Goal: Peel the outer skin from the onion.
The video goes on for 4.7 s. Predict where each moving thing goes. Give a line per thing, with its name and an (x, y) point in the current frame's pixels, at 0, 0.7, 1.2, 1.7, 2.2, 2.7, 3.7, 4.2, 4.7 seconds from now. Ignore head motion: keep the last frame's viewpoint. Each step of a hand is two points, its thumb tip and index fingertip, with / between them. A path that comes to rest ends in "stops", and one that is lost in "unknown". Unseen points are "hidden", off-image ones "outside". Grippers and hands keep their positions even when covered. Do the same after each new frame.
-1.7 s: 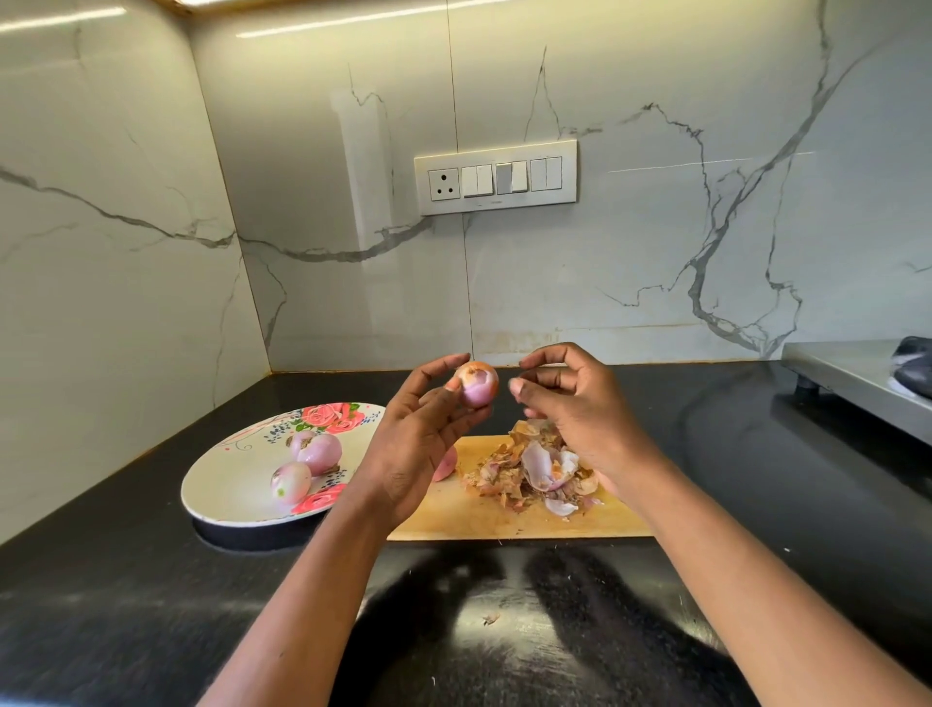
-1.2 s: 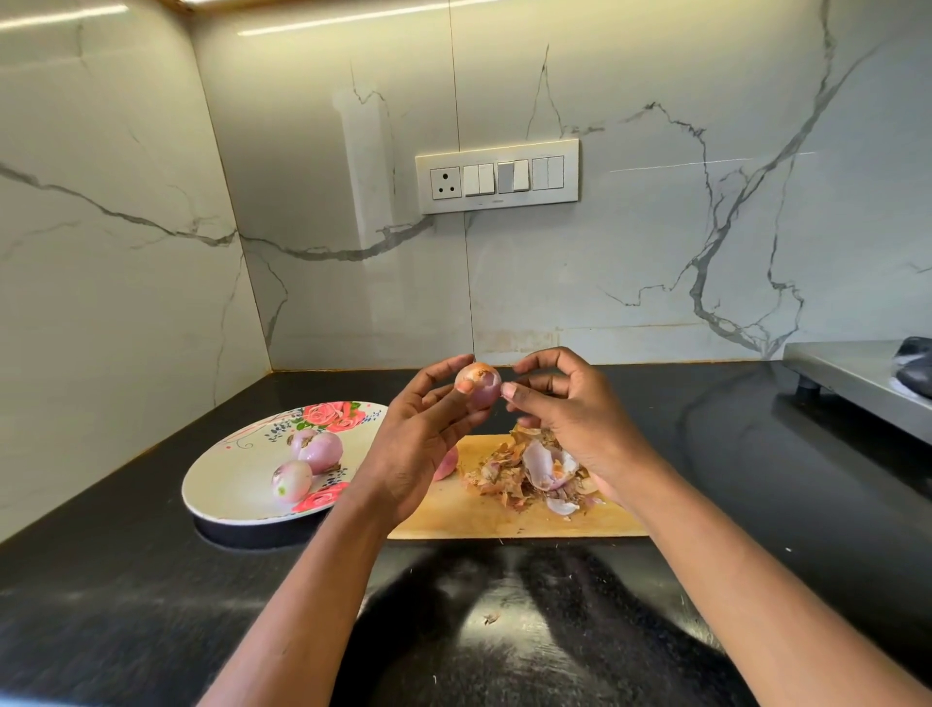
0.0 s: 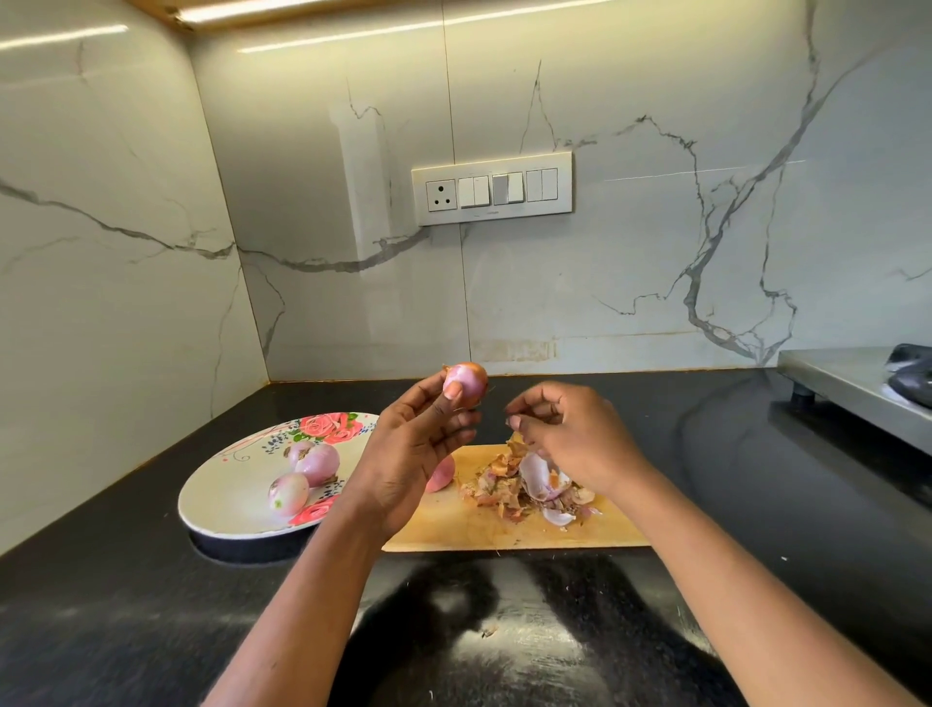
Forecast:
small red onion: (466, 385) (478, 399) (479, 401) (480, 389) (474, 395) (480, 407) stops
left hand: (458, 400)/(469, 379) (485, 426)/(472, 379) (485, 427)/(475, 384) (478, 422)/(474, 373) (476, 424)/(470, 377) (493, 422)/(482, 388) (478, 410)/(470, 380) (485, 419)/(473, 376) (484, 421)/(473, 387)
right hand: (511, 414)/(508, 414) (503, 396)/(498, 381) (498, 399)/(506, 390) (534, 381)/(536, 374) (527, 402)/(514, 433) (499, 392)/(505, 374) (504, 408)/(497, 396) (497, 395)/(491, 378) (504, 406)/(499, 388)

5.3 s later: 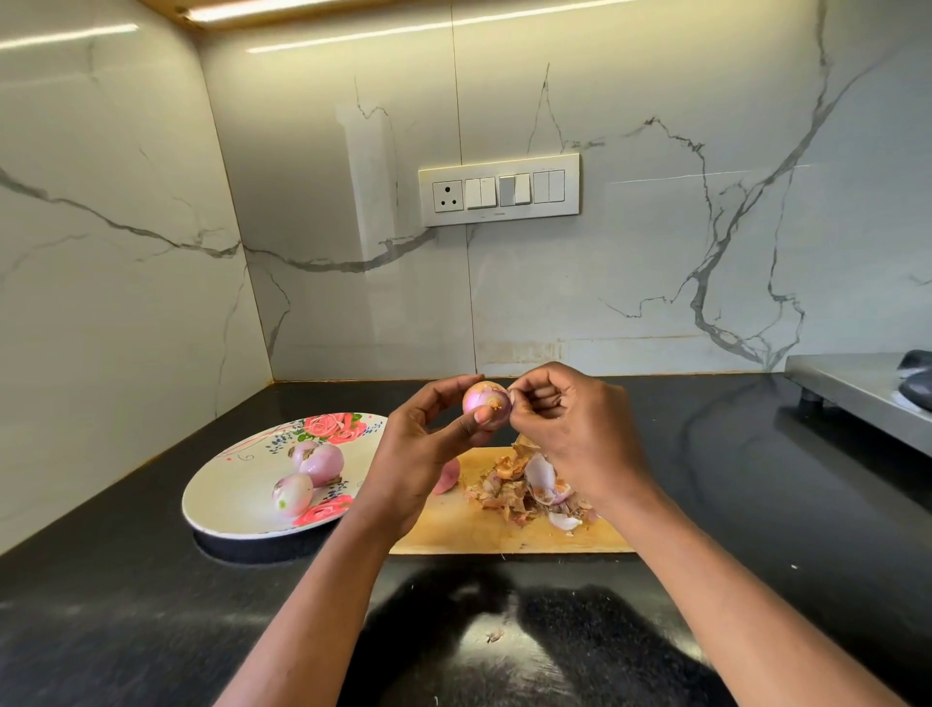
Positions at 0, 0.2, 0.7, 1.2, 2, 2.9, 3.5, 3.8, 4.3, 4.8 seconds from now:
left hand: (488, 419)/(483, 382) (484, 417)/(484, 378) (473, 412)/(481, 372) (474, 410)/(476, 381) (474, 415)/(485, 395) (466, 405)/(480, 388) (479, 409)/(482, 388) (470, 404)/(482, 385) (469, 406)/(480, 389) (463, 395)/(475, 377)
right hand: (510, 402)/(513, 394) (513, 399)/(514, 390) (528, 413)/(516, 412) (511, 392)/(501, 377) (513, 402)/(506, 395) (503, 408)/(497, 387) (506, 414)/(511, 407) (527, 404)/(528, 399) (498, 405)/(508, 382) (525, 410)/(527, 402)

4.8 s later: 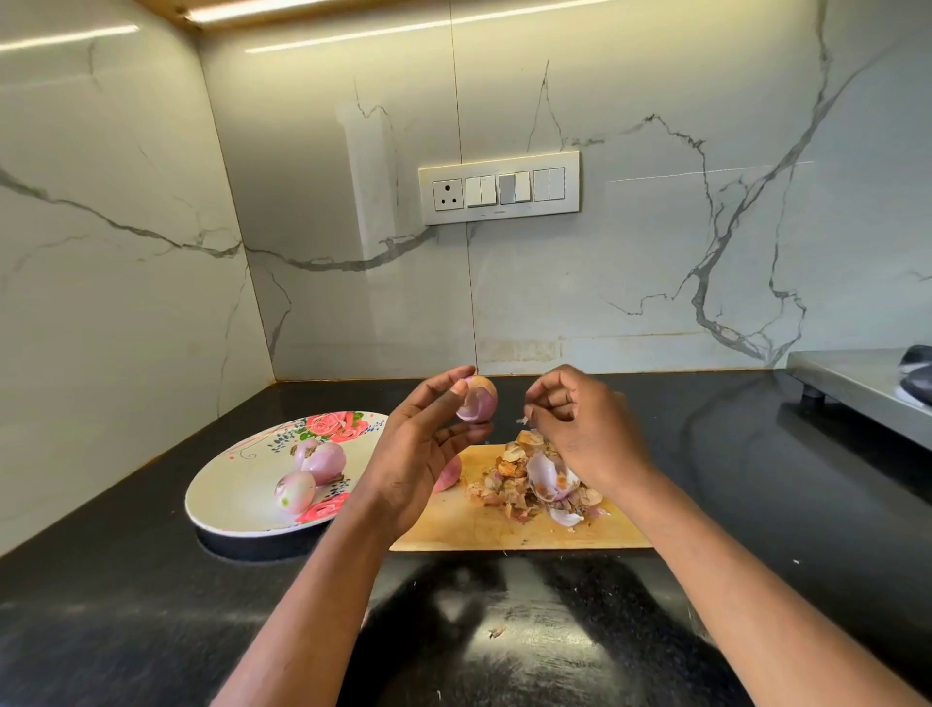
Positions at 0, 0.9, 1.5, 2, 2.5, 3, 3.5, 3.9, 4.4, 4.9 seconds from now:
small red onion: (476, 398) (483, 408) (484, 410) (486, 411) (487, 414) (488, 413) (481, 407) (487, 401) (482, 399) (486, 406)
left hand: (464, 392)/(477, 374) (496, 424)/(484, 386) (496, 422)/(487, 388) (494, 424)/(487, 387) (497, 428)/(491, 391) (495, 426)/(488, 389) (493, 421)/(482, 383) (490, 422)/(483, 381) (479, 408)/(480, 384) (484, 413)/(483, 383)
right hand: (527, 406)/(528, 398) (506, 408)/(503, 394) (510, 410)/(502, 390) (512, 406)/(504, 389) (511, 412)/(507, 400) (514, 409)/(511, 399) (501, 401)/(503, 397) (528, 395)/(527, 401) (528, 414)/(510, 396) (508, 406)/(503, 386)

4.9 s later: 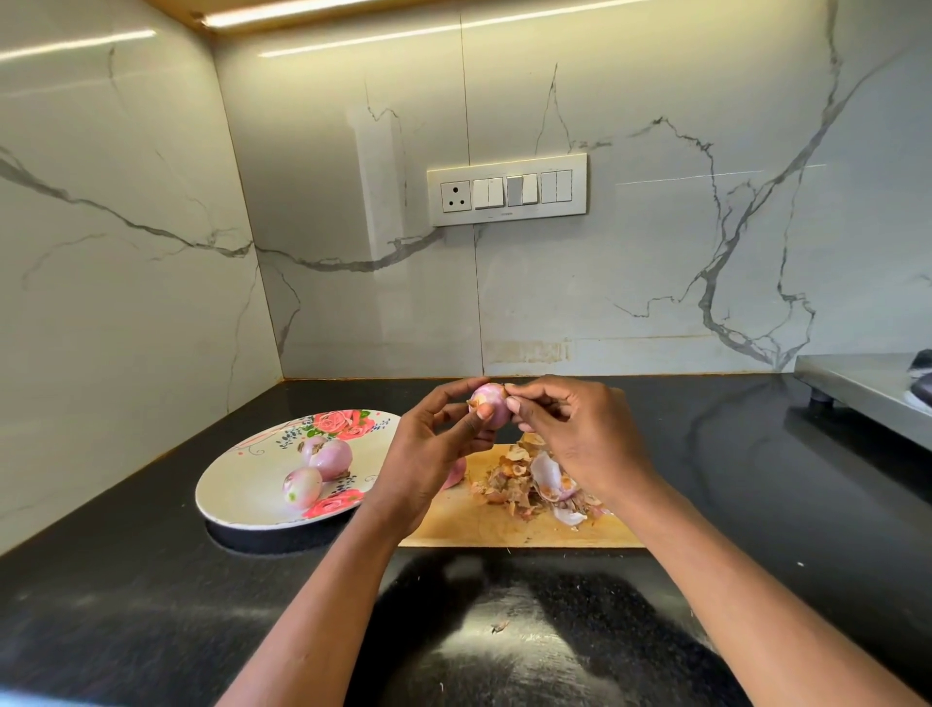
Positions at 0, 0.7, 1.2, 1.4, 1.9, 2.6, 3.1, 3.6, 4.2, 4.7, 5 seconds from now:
left hand: (489, 411)/(489, 382) (490, 410)/(487, 379) (489, 412)/(489, 379) (484, 408)/(483, 381) (490, 410)/(485, 388) (493, 413)/(488, 388) (490, 410)/(485, 387) (474, 395)/(479, 383) stops
right hand: (513, 405)/(508, 385) (503, 399)/(507, 391) (531, 418)/(524, 404) (521, 400)/(513, 388) (513, 401)/(510, 394) (507, 405)/(511, 382) (527, 405)/(524, 409) (499, 406)/(498, 377) (504, 405)/(500, 377) (501, 400)/(500, 383) (515, 400)/(506, 389)

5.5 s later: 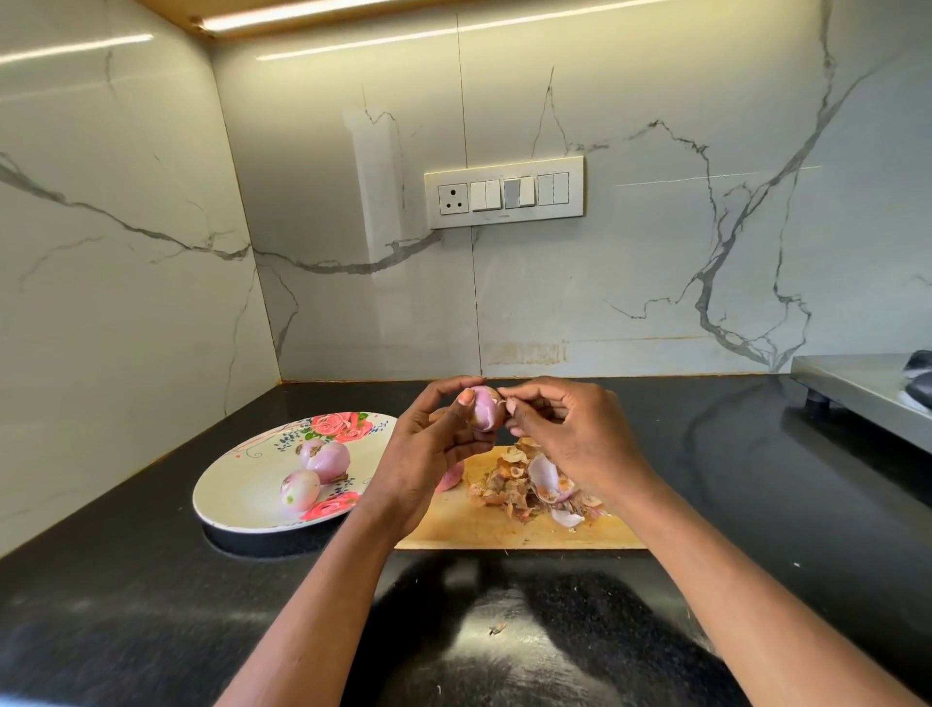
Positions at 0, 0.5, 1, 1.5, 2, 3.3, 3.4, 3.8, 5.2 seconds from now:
left hand: (468, 402)/(483, 386) (472, 402)/(483, 387) (470, 401)/(481, 387) (470, 400)/(481, 386) (473, 401)/(480, 384) (480, 408)/(477, 393) (480, 409)/(479, 393) (487, 413)/(480, 382) (479, 409)/(482, 380)
right hand: (512, 406)/(503, 388) (501, 414)/(499, 393) (496, 411)/(496, 394) (491, 415)/(497, 395) (503, 401)/(503, 397) (511, 406)/(507, 399) (511, 406)/(508, 401) (536, 386)/(531, 395) (525, 384)/(521, 386)

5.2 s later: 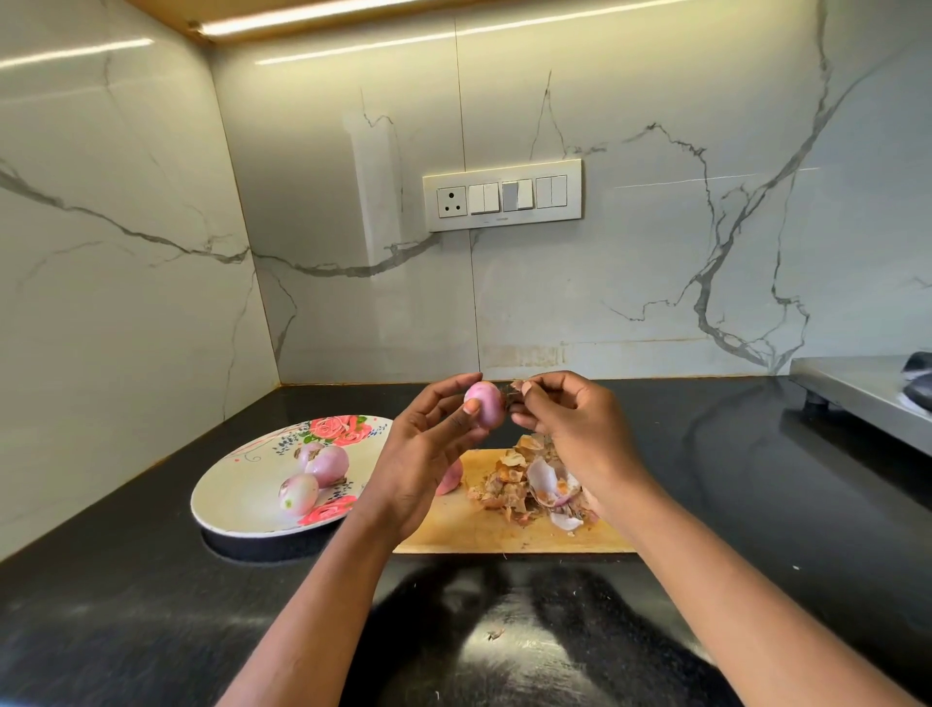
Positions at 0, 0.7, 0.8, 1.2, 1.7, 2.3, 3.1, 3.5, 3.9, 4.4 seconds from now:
left hand: (477, 412)/(481, 383) (486, 416)/(483, 388) (485, 417)/(482, 388) (482, 416)/(483, 390) (491, 435)/(475, 390) stops
right hand: (524, 387)/(519, 390) (499, 404)/(506, 397) (502, 406)/(508, 399) (510, 402)/(516, 395) (514, 398)/(506, 385) (503, 409)/(502, 395) (505, 412)/(503, 406) (506, 410)/(506, 403) (505, 418)/(508, 413) (503, 403)/(505, 388)

